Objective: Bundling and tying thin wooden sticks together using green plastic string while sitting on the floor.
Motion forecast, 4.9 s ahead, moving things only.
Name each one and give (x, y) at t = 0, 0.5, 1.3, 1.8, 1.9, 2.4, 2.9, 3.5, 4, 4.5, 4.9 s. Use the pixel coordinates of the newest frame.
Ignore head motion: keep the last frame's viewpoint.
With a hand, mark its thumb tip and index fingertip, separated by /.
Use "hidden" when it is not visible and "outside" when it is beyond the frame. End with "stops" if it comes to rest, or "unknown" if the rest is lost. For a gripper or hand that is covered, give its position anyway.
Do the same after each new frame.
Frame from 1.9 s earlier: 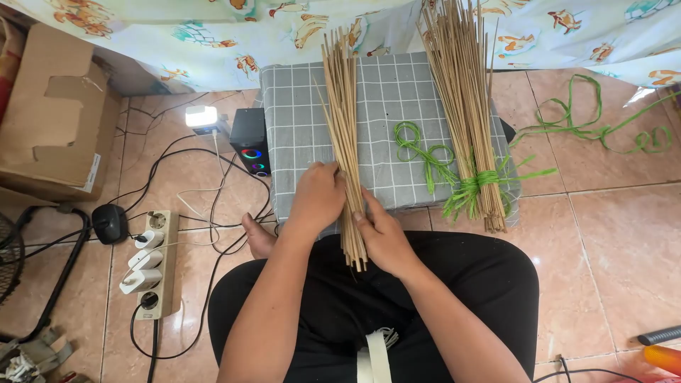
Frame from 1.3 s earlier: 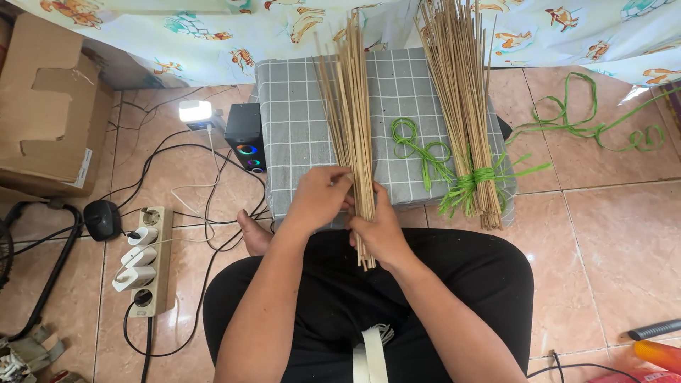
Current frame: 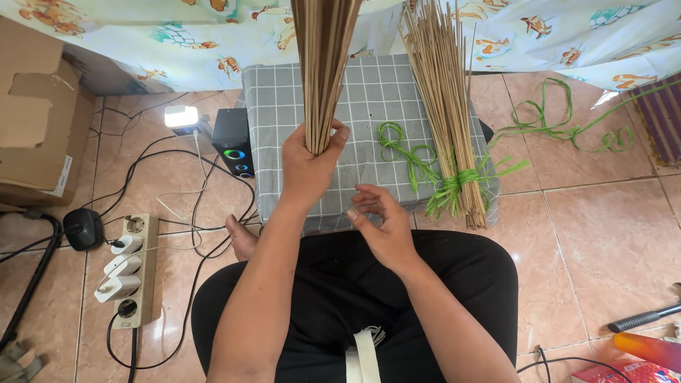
bundle of thin wooden sticks: (321, 80) (322, 107) (289, 108) (358, 103) (336, 92) (194, 103) (152, 100) (166, 101) (306, 96) (300, 100) (281, 105)
green plastic string: (405, 152) (405, 152) (381, 144) (361, 191) (381, 192) (397, 159) (418, 193) (420, 219) (384, 178) (393, 136) (371, 252)
left hand: (345, 129)/(341, 129) (388, 176)/(372, 156) (335, 156)/(342, 158) (339, 175)/(340, 167) (328, 169)/(330, 163) (258, 140)/(263, 139) (233, 137)/(238, 134) (233, 131)/(236, 132) (337, 158)/(344, 160) (336, 145)/(344, 128) (355, 155)/(367, 145)
right hand: (347, 213)/(357, 187) (335, 222)/(344, 196) (370, 168)/(366, 160) (391, 172)/(390, 155) (395, 176)/(394, 152) (477, 182)/(474, 153) (652, 259)/(648, 248) (618, 333)/(632, 325) (433, 230)/(445, 182) (425, 175)/(419, 168) (341, 231)/(343, 229)

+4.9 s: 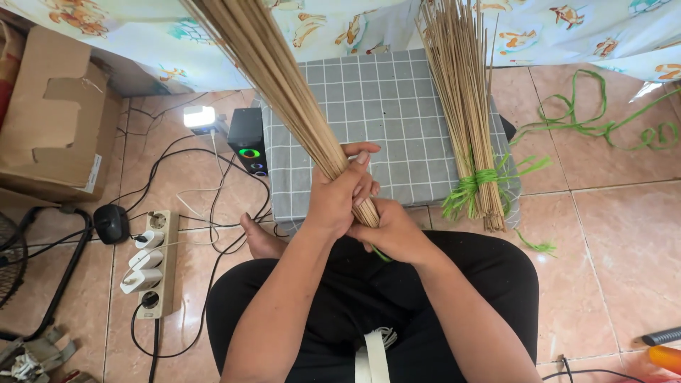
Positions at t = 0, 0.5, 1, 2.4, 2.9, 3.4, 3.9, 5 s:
bundle of thin wooden sticks: (293, 106) (275, 102) (234, 143) (299, 282) (230, 232) (230, 258) (195, 266) (194, 285)
green plastic string: (381, 253) (394, 259) hidden (383, 190) (395, 216) (421, 221) (432, 258) (392, 247)
left hand: (365, 155)/(378, 145) (349, 152)/(349, 135) (350, 217)/(349, 199) (389, 261)/(385, 243) (369, 214)/(366, 206) (368, 232)/(363, 253) (370, 242)/(370, 263) (352, 245)/(350, 258)
right hand: (352, 231)/(355, 229) (360, 226)/(362, 226) (360, 234)/(373, 221) (401, 234)/(396, 234) (413, 279)/(410, 266) (399, 250)/(388, 249) (406, 227)/(399, 227) (390, 281)/(383, 286)

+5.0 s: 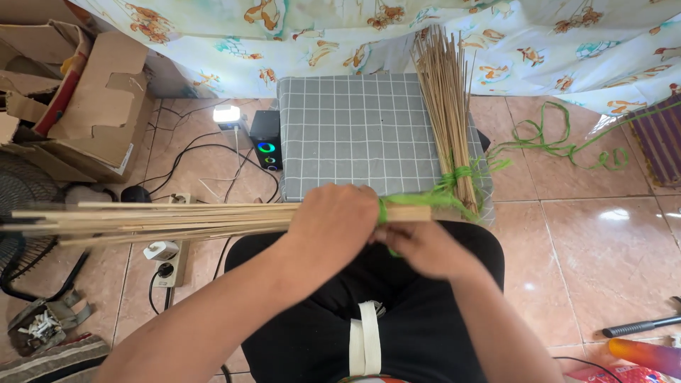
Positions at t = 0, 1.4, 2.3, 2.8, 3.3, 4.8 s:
bundle of thin wooden sticks: (229, 219) (233, 231) (219, 234) (253, 250) (263, 237) (352, 215)
green plastic string: (387, 206) (386, 217) (386, 224) (384, 217) (398, 259) (382, 139)
left hand: (356, 201)/(353, 212) (364, 210)/(354, 225) (356, 217)/(355, 229) (363, 224)/(351, 226) (383, 263)/(361, 265) (394, 126)/(390, 145)
right hand: (385, 236)/(379, 242) (393, 269)/(393, 279) (393, 241)/(391, 242) (378, 230)/(373, 242) (400, 225)/(400, 241) (397, 141)/(387, 152)

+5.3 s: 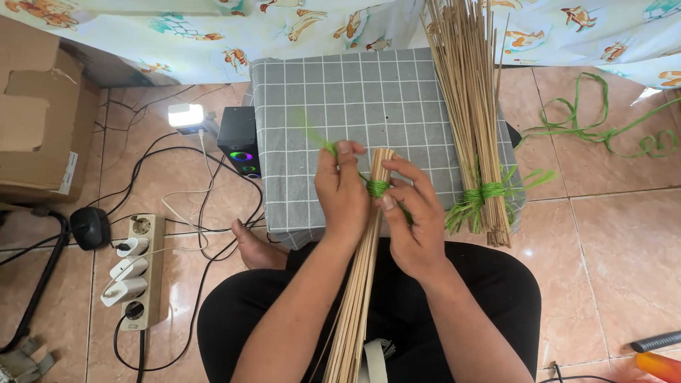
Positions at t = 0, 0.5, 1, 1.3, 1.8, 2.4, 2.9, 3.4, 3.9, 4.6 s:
bundle of thin wooden sticks: (360, 277) (363, 290) (359, 299) (360, 293) (361, 287) (358, 289) (364, 287) (363, 288) (361, 291) (358, 288)
green plastic string: (377, 187) (380, 199) (368, 199) (380, 205) (387, 198) (372, 218) (393, 201) (406, 202) (387, 206) (382, 199)
left hand: (341, 144)/(364, 150) (342, 171)/(373, 192) (374, 195)/(391, 212) (364, 212)/(399, 154) (370, 177)/(380, 191) (375, 182)/(384, 195) (395, 208)/(396, 206) (394, 200)/(401, 195) (380, 205)/(390, 214) (383, 202)/(390, 204)
right hand: (387, 192)/(373, 201) (399, 189)/(382, 195) (382, 195)/(376, 182) (392, 189)/(383, 189) (390, 199)/(386, 200) (377, 221)/(370, 216) (408, 181)/(399, 181) (417, 173)/(407, 175) (397, 209)/(442, 144) (397, 201)/(393, 197)

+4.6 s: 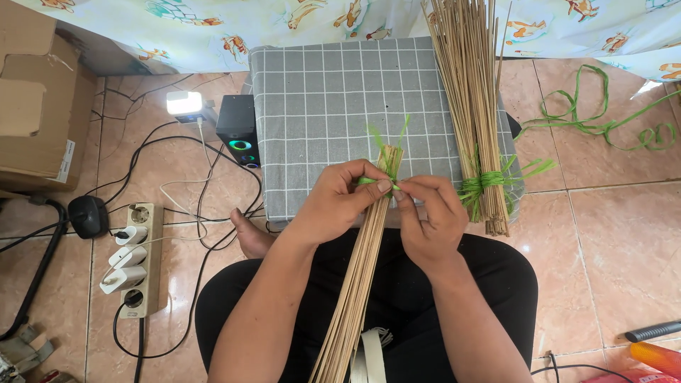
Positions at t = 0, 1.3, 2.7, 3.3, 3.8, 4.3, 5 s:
bundle of thin wooden sticks: (359, 271) (349, 273) (428, 100) stops
green plastic string: (384, 182) (369, 183) (447, 173) (437, 174) stops
bundle of thin wooden sticks: (478, 115) (478, 115) (478, 115) (478, 115) (478, 115) (483, 114) (345, 147)
green plastic string: (492, 179) (492, 179) (492, 179) (492, 179) (492, 179) (497, 170) (364, 253)
left hand: (384, 187)/(391, 190) (360, 162)/(362, 177) (349, 158)/(349, 154) (347, 171)/(368, 152) (337, 225)/(382, 146) (344, 166)/(343, 153) (378, 177)/(382, 168)
right hand: (398, 187)/(395, 183) (390, 202)/(377, 195) (427, 196)/(429, 162) (381, 211)/(392, 175) (394, 189)/(403, 148) (486, 175)/(508, 149) (398, 224)/(385, 202)

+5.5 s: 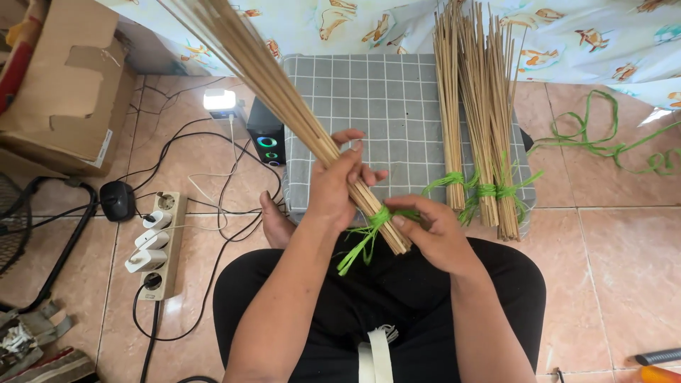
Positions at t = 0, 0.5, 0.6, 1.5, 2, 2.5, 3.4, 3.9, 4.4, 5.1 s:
bundle of thin wooden sticks: (306, 126) (278, 110) (275, 110) (292, 123) (302, 126) (285, 121) (300, 120) (305, 118) (273, 122) (334, 145)
green plastic string: (378, 220) (375, 200) (375, 198) (394, 209) (387, 210) (390, 204) (390, 219) (377, 227) (378, 239) (415, 117)
left hand: (359, 147)/(360, 134) (349, 139)/(348, 124) (344, 135)/(343, 122) (349, 134)/(350, 122) (352, 139)/(353, 131) (346, 135)/(345, 121) (370, 161)/(374, 141) (371, 165)/(381, 147) (344, 156)/(348, 133) (373, 168)/(375, 164)
right hand: (394, 225)/(386, 206) (377, 224)/(375, 225) (371, 231)/(371, 230) (432, 189)/(415, 175) (408, 209)/(394, 179) (504, 171)/(458, 158) (367, 226)/(372, 205) (370, 217)/(379, 216) (366, 239)/(374, 239) (417, 183)/(440, 145)

